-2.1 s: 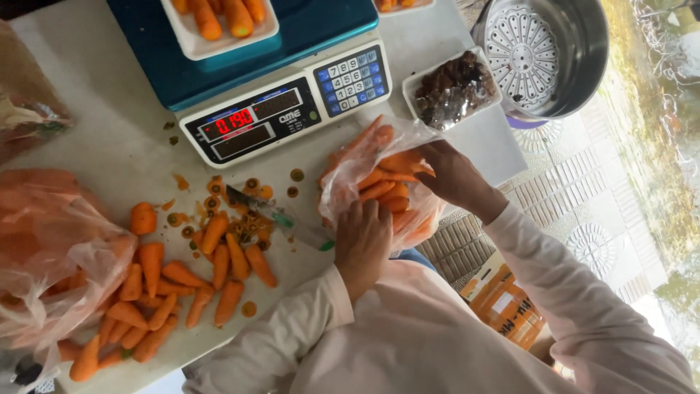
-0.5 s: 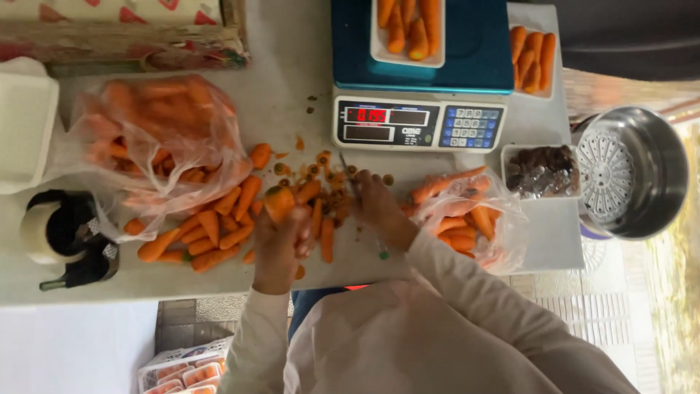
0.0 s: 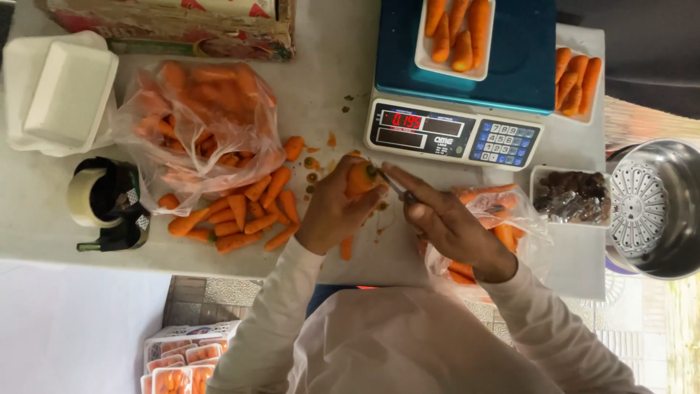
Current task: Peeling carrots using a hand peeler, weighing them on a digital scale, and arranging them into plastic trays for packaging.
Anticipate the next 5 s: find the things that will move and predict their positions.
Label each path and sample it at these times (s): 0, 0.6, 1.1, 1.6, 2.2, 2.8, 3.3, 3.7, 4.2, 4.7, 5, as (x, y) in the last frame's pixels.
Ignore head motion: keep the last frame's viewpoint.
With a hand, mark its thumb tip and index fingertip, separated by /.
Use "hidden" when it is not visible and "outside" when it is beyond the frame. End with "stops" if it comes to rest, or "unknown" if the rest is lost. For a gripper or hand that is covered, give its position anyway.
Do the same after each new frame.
green and clear utility knife: (402, 194) (396, 187) (413, 179) (411, 176) (375, 177) (386, 211) stops
medium carrot: (362, 178) (375, 172) (380, 179) (378, 181) (343, 169) (355, 115) (415, 20) (435, 19) stops
small carrot: (435, 15) (435, 15) (435, 15) (435, 15) (435, 15) (436, 9) outside hidden hidden hidden (449, 48)
left hand: (384, 188)/(371, 170) (387, 184)/(385, 162) (396, 185)/(388, 167) (392, 182)/(379, 171) (361, 172)/(348, 164) (349, 108)/(341, 85) (420, 1)/outside (442, 6)/outside (443, 4)/(436, 1) (442, 0)/outside (441, 2)/outside
right hand: (418, 203)/(392, 168) (410, 198)/(393, 156) (409, 191)/(390, 158) (407, 189)/(388, 161) (378, 191)/(372, 171) outside outside (434, 71)/(450, 52) (438, 67)/(450, 56) (432, 70)/(448, 57) (440, 45)/(455, 45)

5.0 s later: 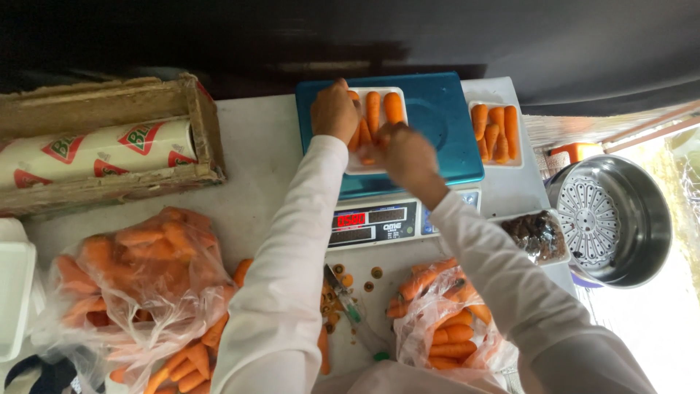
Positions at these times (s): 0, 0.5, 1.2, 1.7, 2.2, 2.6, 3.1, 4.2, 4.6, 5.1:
medium carrot: (354, 118) (353, 123) (353, 123) (353, 123) (382, 102) (537, 108) (568, 145) (515, 181) (510, 178) (510, 178)
white tray of carrots: (376, 128) (376, 128) (376, 128) (376, 128) (406, 115) (560, 116) (587, 156) (535, 185) (524, 184) (524, 184)
white tray of carrots: (495, 134) (495, 134) (495, 134) (495, 134) (495, 134) (495, 134) (485, 138) (496, 113) stops
wrapped tray of dark food: (534, 238) (534, 238) (534, 238) (534, 238) (534, 238) (534, 238) (534, 238) (537, 278) (550, 270) (550, 270)
small carrot: (370, 158) (537, 247) (573, 341) (515, 242) (480, 183) (630, 178) (641, 207) (599, 215) (599, 207) (382, 276)
left hand: (355, 101)/(346, 93) (234, 165)/(228, 157) (165, 251)/(168, 241) (331, 137)/(327, 127) (373, 147)/(367, 128) (516, 139)/(514, 135) (482, 169)/(481, 170) (508, 244)/(510, 248) (509, 236)/(510, 234) (370, 272)/(358, 265)
right hand: (362, 150)/(377, 144) (513, 184)/(521, 189) (545, 231)/(552, 250) (428, 151)/(420, 155) (447, 140)/(440, 130) (594, 139)/(586, 127) (611, 179)/(607, 169) (559, 197)/(554, 189) (582, 179)/(569, 174) (436, 241)/(417, 236)

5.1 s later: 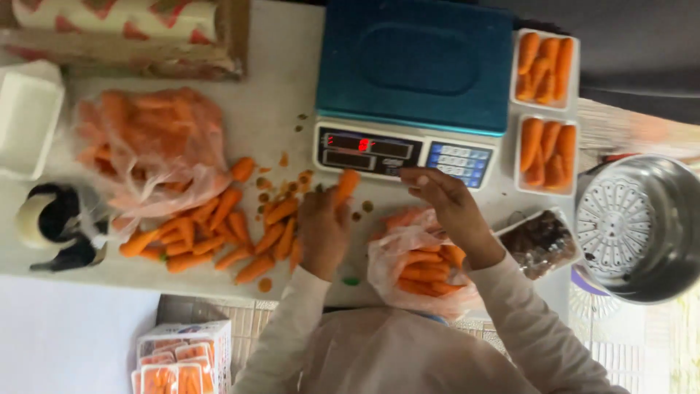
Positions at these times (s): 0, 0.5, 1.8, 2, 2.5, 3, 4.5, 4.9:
white foam tray: hidden hidden (243, 135) (266, 127) (254, 127) (227, 121) (367, 186) (336, 192)
white foam tray: hidden hidden hidden hidden outside outside (388, 41) (411, 70)
left hand: (348, 198)/(339, 189) (167, 169)/(143, 156) (268, 175)/(266, 174) (216, 155)/(220, 138) (49, 102)/(36, 95) (16, 116)/outside (364, 34)/(355, 39) (368, 33)/(355, 27)
right hand: (418, 178)/(402, 170) (338, 195)/(326, 194) (282, 125)/(276, 113) (297, 127)/(301, 104) (296, 130)/(313, 98) (274, 123)/(289, 86) (394, 166)/(403, 163) (367, 173)/(367, 173)

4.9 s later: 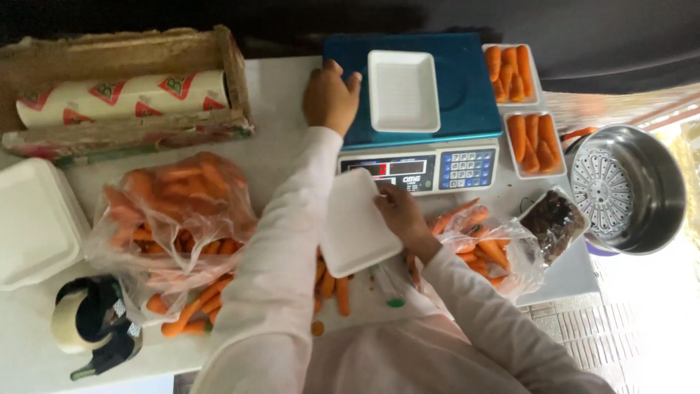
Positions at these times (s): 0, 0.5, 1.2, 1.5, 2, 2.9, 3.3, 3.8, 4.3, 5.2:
green and clear utility knife: (389, 287) (389, 287) (397, 254) (527, 240) (584, 286) (462, 252) (437, 286) (429, 281) (432, 276) (388, 275)
white foam tray: (357, 222) (290, 186) stops
large carrot: hidden hidden hidden hidden (499, 248) (409, 265) (400, 259) (399, 261) (403, 268) (346, 236)
left hand: (355, 75)/(341, 72) (304, 227)/(307, 229) (411, 267)/(395, 262) (477, 262)/(475, 255) (493, 265)/(505, 239) (402, 245)/(418, 242) (405, 276)/(407, 241) (411, 280)/(406, 244) (421, 289)/(408, 246) (319, 213)/(357, 202)
right hand: (379, 198)/(377, 198) (397, 183)/(385, 167) (412, 248)/(403, 230) (524, 234)/(513, 232) (600, 267)/(598, 229) (437, 250)/(447, 202) (439, 299)/(420, 239) (433, 291)/(410, 243) (430, 284)/(408, 252) (370, 240)/(365, 221)

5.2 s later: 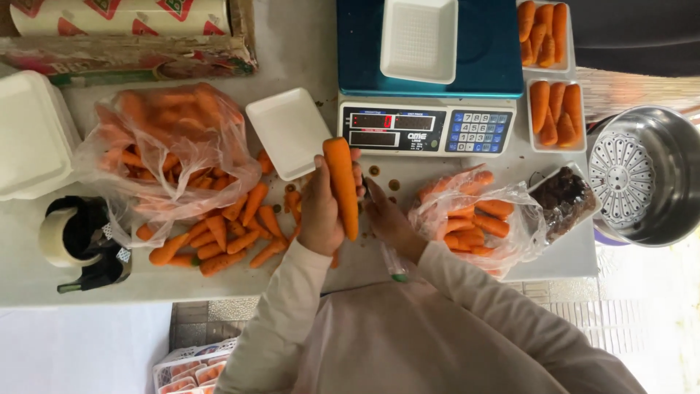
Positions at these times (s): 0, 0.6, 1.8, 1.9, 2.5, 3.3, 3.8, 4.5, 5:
green and clear utility knife: (383, 235) (357, 236) stops
large carrot: (342, 184) (357, 158) (445, 35) stops
short tapered carrot: hidden hidden hidden hidden hidden hidden hidden (170, 251) (159, 267)
handful of small carrots: hidden hidden hidden hidden hidden hidden hidden (311, 231) (239, 240)
left hand: (315, 155)/(358, 152) (329, 128)/(365, 121) (437, 5)/(419, 2) (387, 11)/(382, 7) (289, 244)/(285, 239) (280, 193)/(271, 188) (295, 171)/(299, 163) (220, 238)/(210, 220) (166, 251)/(142, 248)
right hand: (369, 199)/(367, 180) (374, 165)/(373, 158) (370, 230)/(378, 225) (366, 227)/(374, 229) (335, 211)/(315, 190) (283, 216)/(292, 198) (301, 213)/(301, 187) (285, 207)/(293, 212) (239, 240)/(212, 229)

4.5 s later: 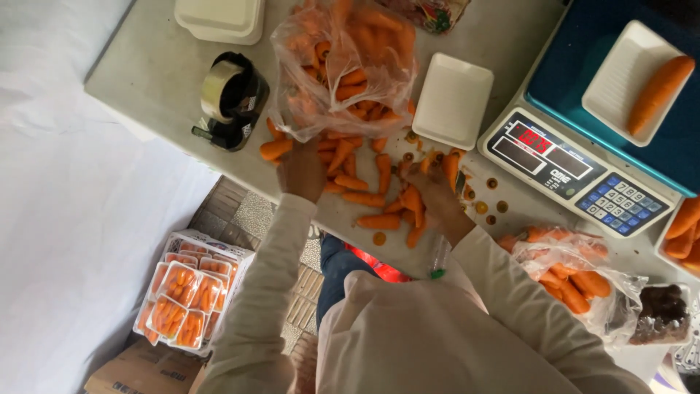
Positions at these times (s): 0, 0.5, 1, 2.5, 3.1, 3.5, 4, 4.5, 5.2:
short tapered carrot: (277, 149) (268, 158) (275, 163) (648, 102) (671, 57) (646, 72) (671, 56) stops
handful of small carrots: (412, 202) (352, 174) (373, 186) (626, 209) (626, 209) (614, 201) (645, 134) (632, 146) (634, 145)
left hand: (321, 162)/(321, 141) (280, 148)/(262, 133) (277, 174)/(276, 170) (628, 120)/(631, 102) (652, 57)/(683, 55) (627, 66)/(658, 66) (682, 83)/(640, 92) (647, 97)/(632, 81) (669, 85)/(641, 82)
right hand: (403, 168)/(406, 176) (351, 175)/(336, 151) (376, 207)/(375, 190) (622, 193)/(628, 174) (630, 193)/(631, 178) (619, 177)/(624, 169) (639, 111)/(660, 114) (624, 128)/(636, 126) (627, 126)/(639, 120)

